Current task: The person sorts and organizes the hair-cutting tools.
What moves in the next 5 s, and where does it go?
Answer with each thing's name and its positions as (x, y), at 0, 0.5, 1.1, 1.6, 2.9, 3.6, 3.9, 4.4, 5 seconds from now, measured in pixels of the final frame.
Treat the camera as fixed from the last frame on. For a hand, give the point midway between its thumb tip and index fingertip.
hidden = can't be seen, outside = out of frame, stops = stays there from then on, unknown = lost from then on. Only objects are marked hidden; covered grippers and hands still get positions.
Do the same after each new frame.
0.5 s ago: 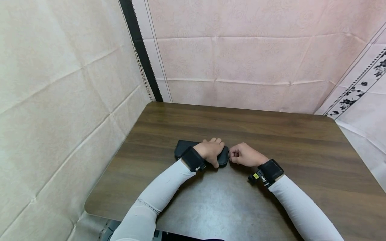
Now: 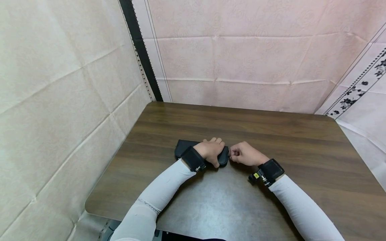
black zippered case: (202, 153) (202, 152) (202, 152) (205, 147) stops

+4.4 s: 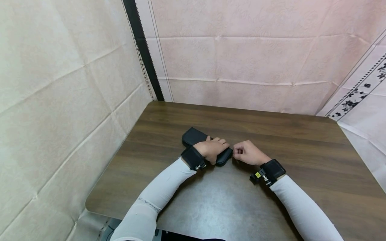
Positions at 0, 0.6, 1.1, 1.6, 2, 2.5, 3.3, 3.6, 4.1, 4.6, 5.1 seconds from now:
black zippered case: (207, 146) (208, 146) (207, 146) (207, 146) (208, 146) (208, 146) (211, 147) (220, 149) (235, 150) stops
left hand: (221, 154) (221, 154) (221, 154) (221, 154) (205, 145) (199, 142) (201, 143) (205, 145) (216, 148) stops
right hand: (234, 157) (235, 155) (235, 154) (235, 155) (235, 155) (231, 151) (223, 152) (232, 152) (250, 151) stops

